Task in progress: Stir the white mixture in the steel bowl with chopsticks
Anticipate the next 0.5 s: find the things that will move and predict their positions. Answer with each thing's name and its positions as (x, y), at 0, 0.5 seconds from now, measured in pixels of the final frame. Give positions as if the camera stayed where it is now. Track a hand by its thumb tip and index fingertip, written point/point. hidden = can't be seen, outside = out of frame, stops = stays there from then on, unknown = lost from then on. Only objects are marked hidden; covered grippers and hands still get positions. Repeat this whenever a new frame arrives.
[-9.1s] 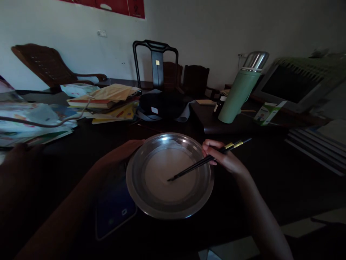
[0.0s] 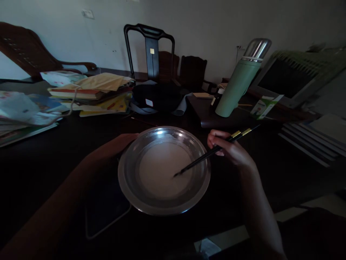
pair of black chopsticks with gold bands: (215, 150) (208, 145)

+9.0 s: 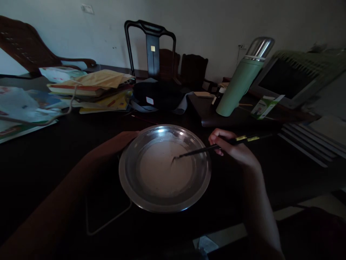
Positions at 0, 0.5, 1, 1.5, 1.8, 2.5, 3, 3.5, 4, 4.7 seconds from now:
pair of black chopsticks with gold bands: (216, 146) (214, 144) (211, 144) (214, 151) (215, 144) (208, 150) (216, 142) (210, 151) (208, 153) (208, 148)
right hand: (209, 137)/(213, 146) (207, 134)/(212, 143) (204, 135)/(210, 144) (208, 140)/(214, 151) (208, 133)/(211, 143) (201, 136)/(205, 148) (213, 129)/(214, 141) (204, 136)/(210, 147) (202, 138)/(206, 151) (200, 136)/(203, 148)

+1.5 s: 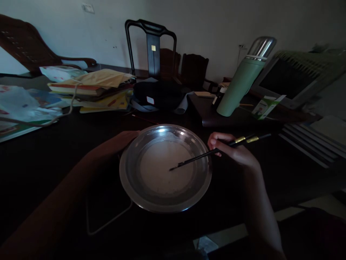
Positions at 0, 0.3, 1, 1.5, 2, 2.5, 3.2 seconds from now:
pair of black chopsticks with gold bands: (215, 151) (216, 144) (209, 150) (217, 142) (211, 151) (209, 153) (209, 148)
right hand: (209, 140)/(215, 151) (209, 133)/(212, 143) (202, 136)/(206, 148) (214, 129)/(215, 141) (205, 136)/(211, 147) (203, 138)/(207, 151) (201, 136)/(204, 148)

